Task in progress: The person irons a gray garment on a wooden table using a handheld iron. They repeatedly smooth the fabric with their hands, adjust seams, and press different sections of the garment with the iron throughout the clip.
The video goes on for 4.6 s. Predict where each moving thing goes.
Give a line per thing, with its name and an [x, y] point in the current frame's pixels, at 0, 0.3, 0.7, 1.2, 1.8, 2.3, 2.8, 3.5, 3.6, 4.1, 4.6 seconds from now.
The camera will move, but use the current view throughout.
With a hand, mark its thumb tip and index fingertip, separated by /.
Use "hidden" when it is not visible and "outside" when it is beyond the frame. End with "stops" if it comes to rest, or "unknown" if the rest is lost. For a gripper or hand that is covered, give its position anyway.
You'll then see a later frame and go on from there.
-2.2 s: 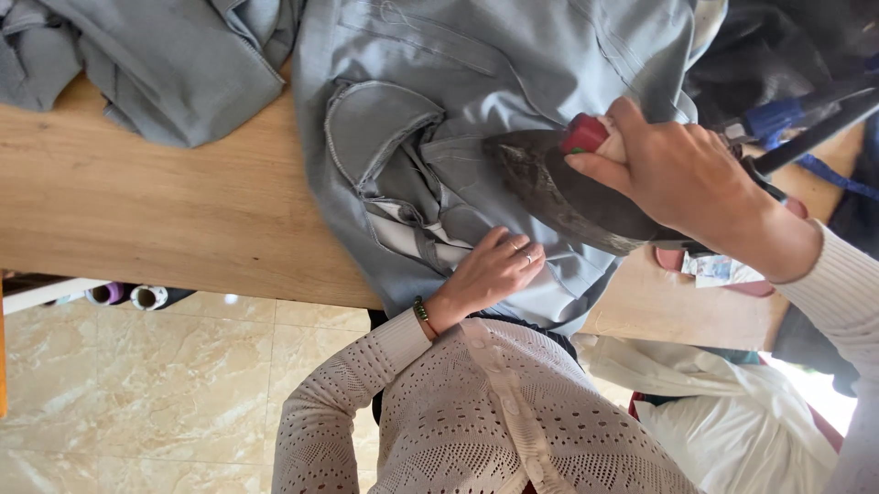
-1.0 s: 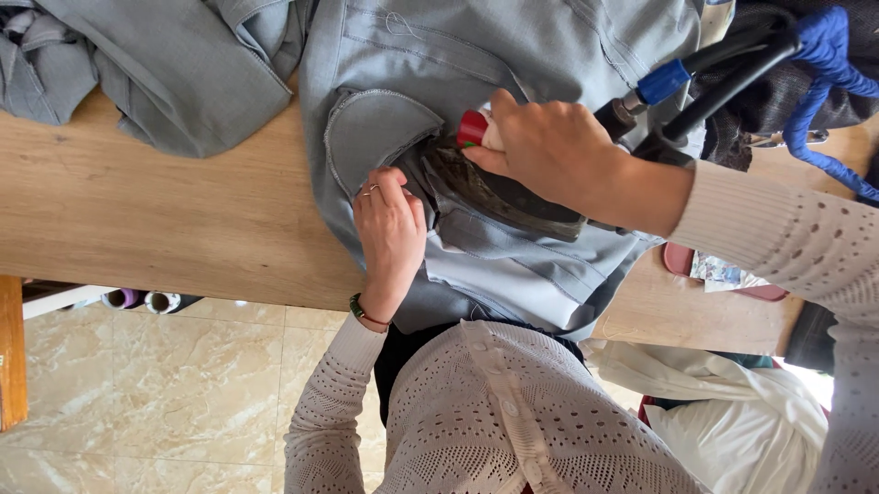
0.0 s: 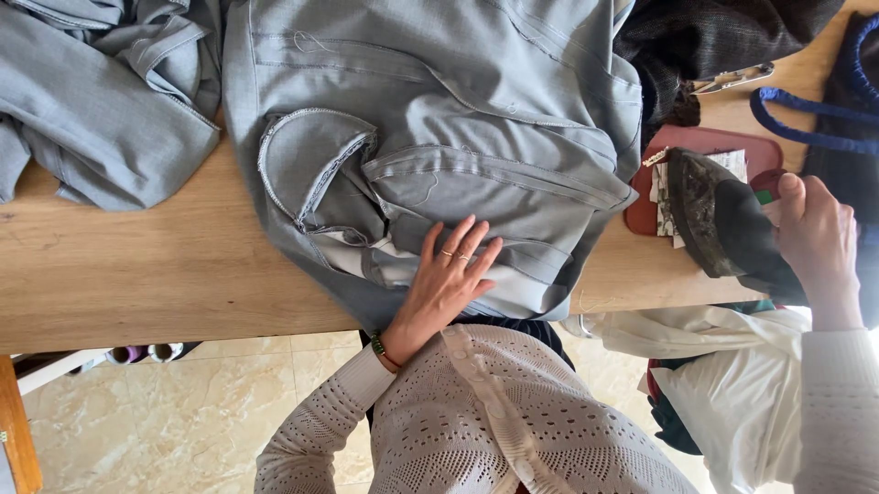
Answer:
black steam iron with red handle: [753, 222] [752, 216] [738, 224] [738, 224] [738, 224] [738, 224] [738, 224] [738, 224] [728, 227] [660, 237] [589, 216]
gray inside-out jacket with white lining: [439, 151] [431, 147] [429, 150] [436, 153] [429, 152] [426, 146] [423, 145] [420, 142] [418, 144] [418, 144] [418, 153]
left hand: [493, 284]/[499, 239] [488, 270]/[491, 246] [525, 293]/[534, 241] [468, 223]/[429, 148] [545, 280]/[550, 231] [552, 239]/[545, 187] [553, 243]/[542, 189] [544, 252]/[534, 193] [544, 252]/[534, 193] [545, 253]/[534, 195] [383, 184]/[361, 164]
right hand: [791, 174]/[788, 206] [698, 178]/[725, 158] [589, 103]/[607, 105] [571, 160]/[579, 120] [570, 140]/[579, 122] [567, 154]/[579, 147] [567, 155]/[580, 153] [660, 211]/[710, 177] [707, 204]/[770, 188] [646, 233]/[681, 218] [555, 219]/[604, 200]

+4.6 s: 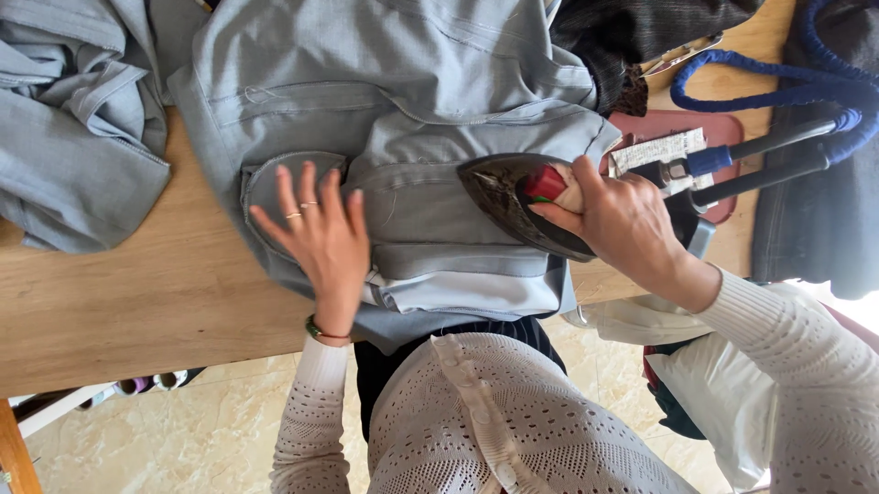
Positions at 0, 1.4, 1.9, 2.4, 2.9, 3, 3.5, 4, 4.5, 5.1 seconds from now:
black steam iron with red handle: [563, 203] [517, 163] [506, 177] [623, 196] [710, 189] [707, 187] [716, 197] [716, 197] [711, 194] [578, 213]
gray inside-out jacket with white lining: [396, 158] [395, 154] [393, 153] [395, 143] [392, 143] [389, 146] [368, 159] [358, 155] stops
left hand: [364, 192]/[340, 175] [357, 144]/[344, 128] [348, 195]/[342, 183] [345, 207]/[326, 188] [325, 208]/[322, 214] [316, 210]/[316, 218] [388, 224]/[366, 191] [520, 299]/[535, 251] [475, 223]/[443, 162] [437, 145]/[448, 119]
right hand: [536, 210]/[583, 185] [485, 160]/[531, 127] [475, 181]/[515, 143] [614, 199]/[646, 174] [704, 169]/[750, 173] [709, 165]/[750, 168] [540, 134]/[564, 127] [536, 84]/[550, 50] [710, 186]/[737, 193] [563, 213]/[605, 190]

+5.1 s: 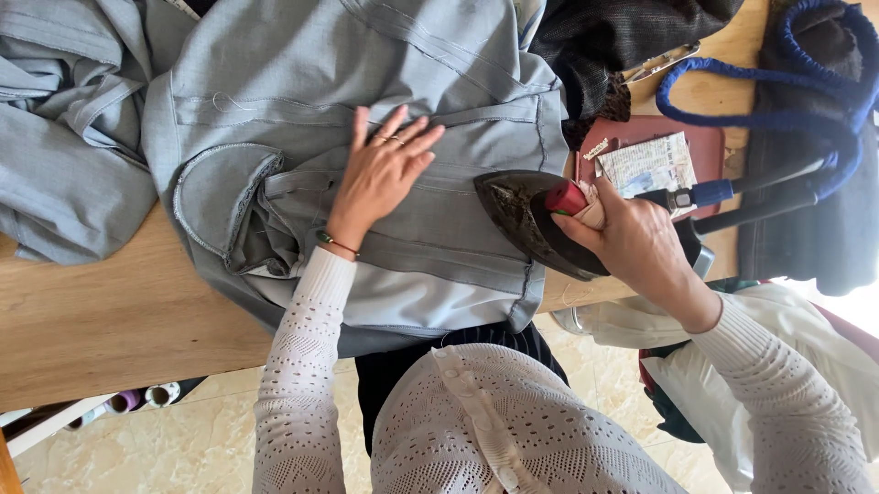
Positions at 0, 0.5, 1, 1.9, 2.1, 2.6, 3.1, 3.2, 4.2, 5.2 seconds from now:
black steam iron with red handle: [574, 222] [501, 177] [463, 183] [500, 200] [500, 199] [622, 224] [692, 188] [703, 191] stops
gray inside-out jacket with white lining: [360, 167] [356, 172] [347, 177] [351, 175] [350, 175] [345, 172] [350, 167] [354, 165] [382, 174] [371, 189]
left hand: [434, 159]/[445, 133] [362, 149]/[358, 110] [333, 199]/[318, 183] [319, 191]/[304, 179] [316, 189]/[302, 178] [318, 196]/[294, 166] [327, 207]/[304, 172] [331, 210]/[313, 178] [375, 176]/[366, 144] [458, 232]/[441, 195]
right hand: [559, 223]/[599, 200] [473, 174]/[514, 144] [435, 188]/[471, 144] [476, 205]/[506, 167] [479, 207]/[508, 167] [615, 191]/[638, 204] [707, 143]/[721, 152] [641, 165]/[662, 144] [574, 172]/[569, 169] [505, 218]/[508, 195]

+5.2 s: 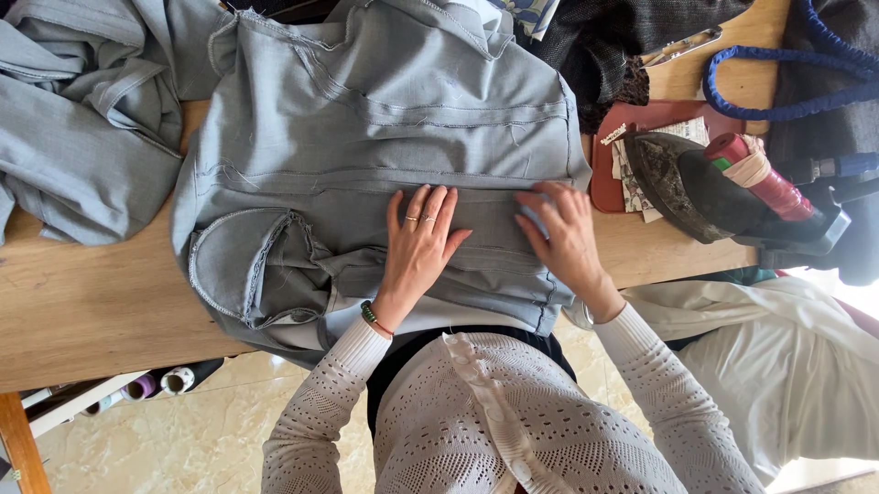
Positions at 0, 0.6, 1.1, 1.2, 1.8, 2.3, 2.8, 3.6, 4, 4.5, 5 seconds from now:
black steam iron with red handle: [721, 187] [721, 187] [709, 214] [679, 238] [580, 233] [541, 229] [440, 205] [525, 217] [422, 206] [411, 198] [555, 238]
left hand: [471, 230]/[455, 192] [540, 241]/[527, 199] [539, 255]/[531, 204] [538, 255]/[529, 205] [485, 262]/[454, 224] [364, 187]/[355, 171] [318, 183]/[296, 190] [280, 192]/[254, 180] [246, 193]/[229, 185] [200, 190]/[218, 180] [210, 176]/[219, 179]
right hand: [518, 216]/[522, 193] [650, 196]/[676, 173] [699, 214]/[729, 181] [675, 230]/[702, 213] [557, 243]/[604, 225] [516, 246]/[561, 210] [405, 219]/[446, 180] [493, 233]/[529, 184] [363, 225]/[413, 183] [350, 213]/[394, 179] [536, 256]/[560, 216]

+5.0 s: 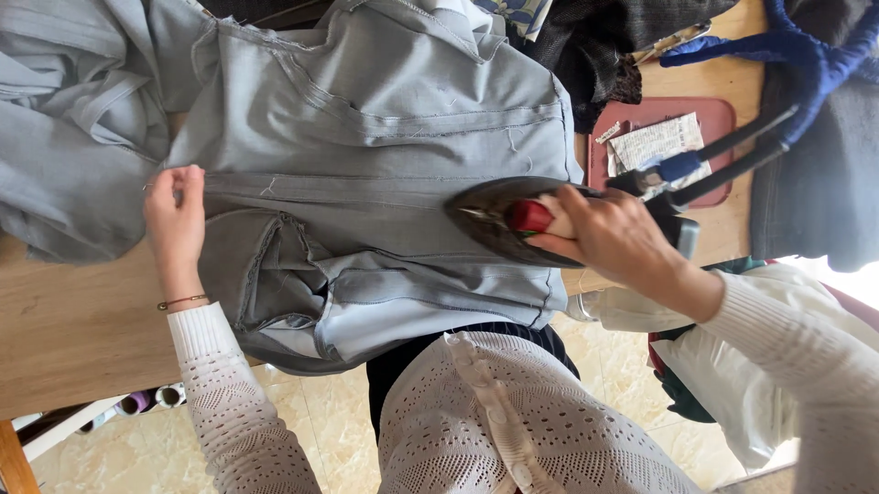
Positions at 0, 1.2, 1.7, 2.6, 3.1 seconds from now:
black steam iron with red handle: [552, 222] [611, 249] [608, 245] [583, 234] [636, 255]
left hand: [193, 173]/[202, 176] [532, 176]/[542, 157] [513, 153]/[513, 115] [399, 246]/[382, 216] [396, 254]/[368, 218]
right hand: [532, 241]/[555, 201] [594, 262]/[633, 241] [591, 257]/[628, 235] [566, 239]/[605, 221] [622, 258]/[663, 232]

